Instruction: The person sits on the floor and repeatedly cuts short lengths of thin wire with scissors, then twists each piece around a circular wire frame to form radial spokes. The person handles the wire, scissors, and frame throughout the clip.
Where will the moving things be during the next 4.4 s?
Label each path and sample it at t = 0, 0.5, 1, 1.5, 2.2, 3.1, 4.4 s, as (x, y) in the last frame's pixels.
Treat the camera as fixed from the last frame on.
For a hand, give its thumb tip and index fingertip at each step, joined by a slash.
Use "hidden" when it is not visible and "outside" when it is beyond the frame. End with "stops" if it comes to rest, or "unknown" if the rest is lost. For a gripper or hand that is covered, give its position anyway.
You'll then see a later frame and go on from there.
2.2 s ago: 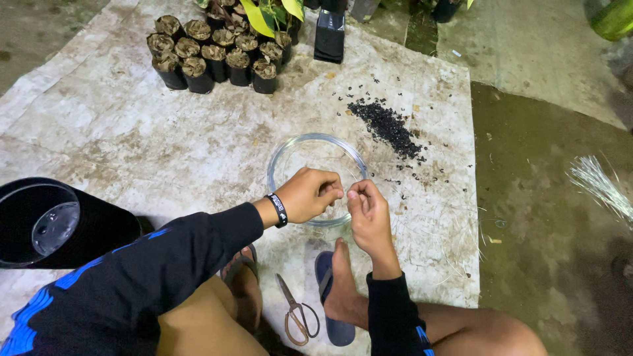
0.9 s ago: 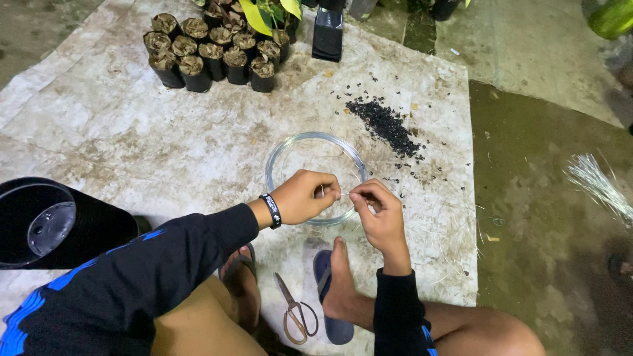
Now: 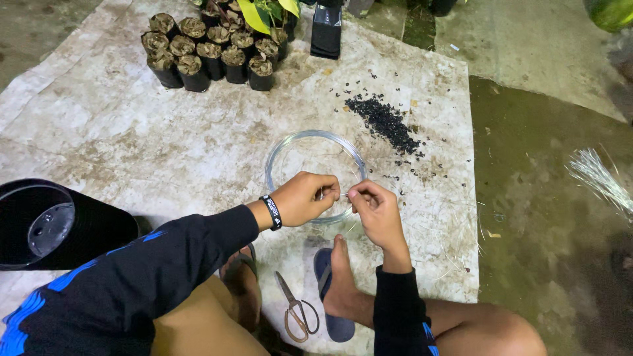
thin wire strand: (343, 196) (343, 198) (344, 197) (348, 193) (348, 187) (349, 184) (357, 192)
right hand: (351, 193)/(348, 196) (348, 195)/(346, 198) (348, 195)/(348, 200) (356, 192)/(356, 197) (357, 188)/(355, 184) (357, 186)/(355, 181) (404, 180)/(400, 181)

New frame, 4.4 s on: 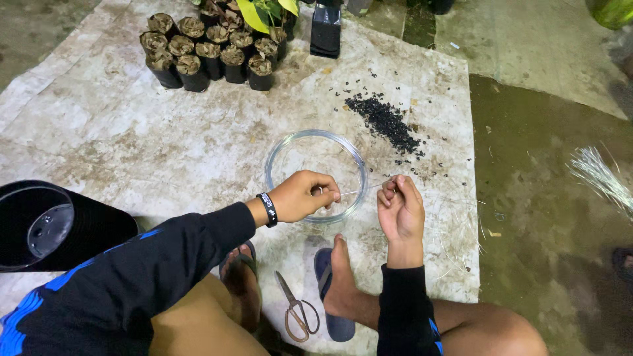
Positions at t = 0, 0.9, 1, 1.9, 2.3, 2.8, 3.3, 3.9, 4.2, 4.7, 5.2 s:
thin wire strand: (356, 191) (351, 186) (351, 186) (345, 187) (352, 186) (344, 184) (353, 185) (343, 184) (346, 185) (339, 188) (337, 192)
left hand: (336, 197)/(336, 201) (336, 191)/(333, 195) (335, 192)/(331, 196) (338, 190)/(337, 193) (337, 191)/(334, 196) (336, 188)/(334, 191) (337, 190)/(334, 195) (335, 187)/(333, 190) (336, 190)/(332, 194) (340, 177)/(336, 176) (341, 188)/(337, 187)
right hand: (404, 178)/(399, 180) (369, 184)/(368, 185) (383, 182)/(383, 184) (357, 184)/(355, 186) (387, 180)/(383, 178) (357, 184)/(354, 185) (379, 180)/(376, 181) (356, 183)/(353, 183) (363, 183)/(360, 184) (336, 197)/(336, 199) (328, 199)/(325, 194)

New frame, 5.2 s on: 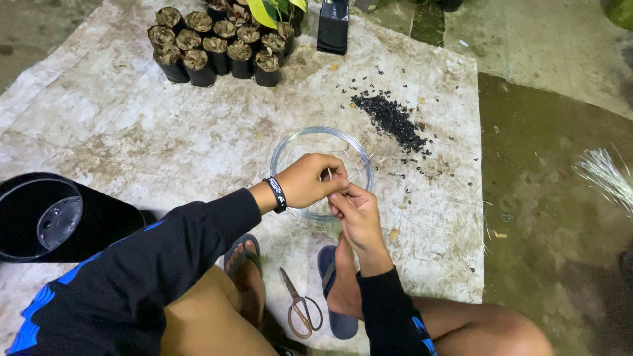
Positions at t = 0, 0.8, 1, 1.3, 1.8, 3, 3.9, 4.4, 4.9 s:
thin wire strand: (342, 188) (346, 180) (345, 180) (350, 177) (352, 176) (312, 172) (307, 247) (323, 234) (326, 234)
left hand: (347, 184)/(343, 183) (342, 189)/(345, 185) (344, 190)/(346, 182) (344, 182)/(347, 176) (345, 176)/(349, 173) (320, 169)/(317, 172) (299, 249)/(299, 252) (303, 238)/(303, 243) (314, 237)/(314, 239)
right hand: (333, 195)/(330, 190) (360, 183)/(357, 182) (360, 181)/(357, 178) (364, 180)/(361, 178) (364, 181)/(361, 180) (403, 158)/(433, 131) (404, 216)/(399, 217) (373, 234)/(368, 236) (423, 196)/(425, 187)

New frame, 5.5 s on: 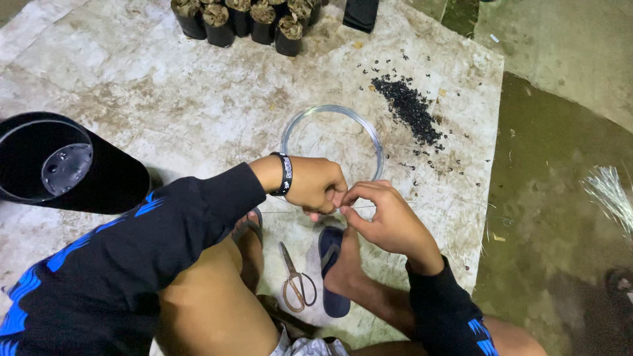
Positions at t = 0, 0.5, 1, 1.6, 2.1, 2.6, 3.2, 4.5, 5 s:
metal scissors: (295, 277) (295, 277) (295, 277) (295, 277) (295, 277) (295, 277) (295, 281) (367, 259) (358, 249)
thin wire strand: (340, 207) (341, 205) (347, 201) (352, 200) (353, 198) (350, 195) (359, 191) (364, 183) (367, 181)
left hand: (328, 211)/(326, 212) (332, 205)/(330, 205) (338, 200)/(338, 202) (344, 196)/(344, 205) (348, 198)/(346, 209) (341, 186)/(343, 195) (348, 193)/(347, 198) (355, 184)/(355, 189) (357, 186)/(356, 191)
right hand: (343, 212)/(343, 206) (345, 207)/(347, 205) (350, 202)/(353, 201) (354, 200)/(356, 198) (357, 198)/(358, 197) (361, 219)/(366, 218) (357, 224)/(334, 227) (356, 261)/(362, 251) (354, 258)/(348, 237)

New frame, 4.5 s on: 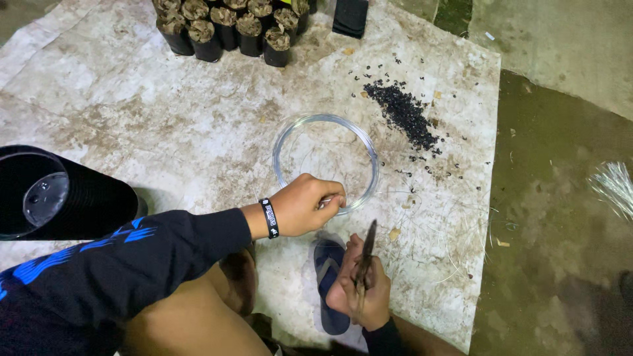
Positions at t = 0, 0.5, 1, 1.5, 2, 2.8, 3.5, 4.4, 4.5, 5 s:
metal scissors: (363, 269) (349, 261) (354, 253) (352, 253) (352, 254) (351, 249) (351, 246) (347, 233) (347, 229) (339, 230)
left hand: (339, 200)/(340, 204) (340, 203)/(340, 207) (339, 203)/(337, 208) (339, 198)/(340, 201) (339, 198)/(335, 202) (341, 207)/(337, 207) (343, 203)/(341, 202) (341, 193)/(338, 193) stops
right hand: (348, 275)/(355, 263) (341, 276)/(337, 252) (340, 258)/(343, 252) (342, 253)/(342, 252) (340, 255)/(342, 250) (334, 262)/(339, 246) (340, 253)/(336, 247) (338, 237)/(332, 237) (336, 235)/(332, 238) (329, 232)/(327, 240)

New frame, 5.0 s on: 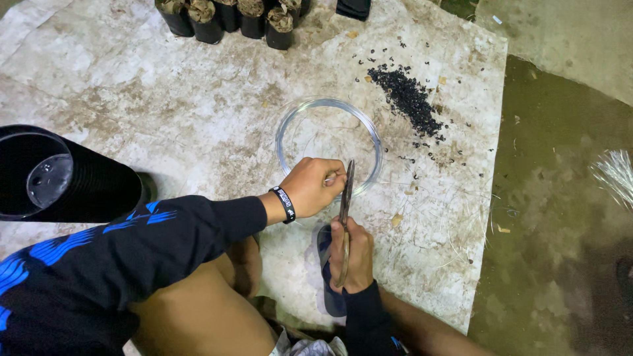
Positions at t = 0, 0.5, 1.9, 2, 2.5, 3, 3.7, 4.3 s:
metal scissors: (344, 220) (349, 222) (301, 292) (305, 292) (304, 284) stops
thin wire strand: (346, 178) (347, 181) (350, 162) (352, 168) (357, 187) (354, 188) (333, 151) (334, 157)
left hand: (344, 179)/(341, 180) (345, 185)/(343, 186) (348, 164)/(344, 166) (351, 169)/(346, 171) (355, 183)/(350, 184) (352, 184)/(349, 184) (328, 151)/(329, 149) (327, 154)/(327, 156)
right hand: (334, 221)/(332, 229) (339, 227)/(334, 224) (300, 299)/(314, 290) (303, 299)/(314, 288) (363, 195)/(361, 187) (355, 188)/(357, 188) (514, 225)/(511, 227) (447, 237)/(448, 235)

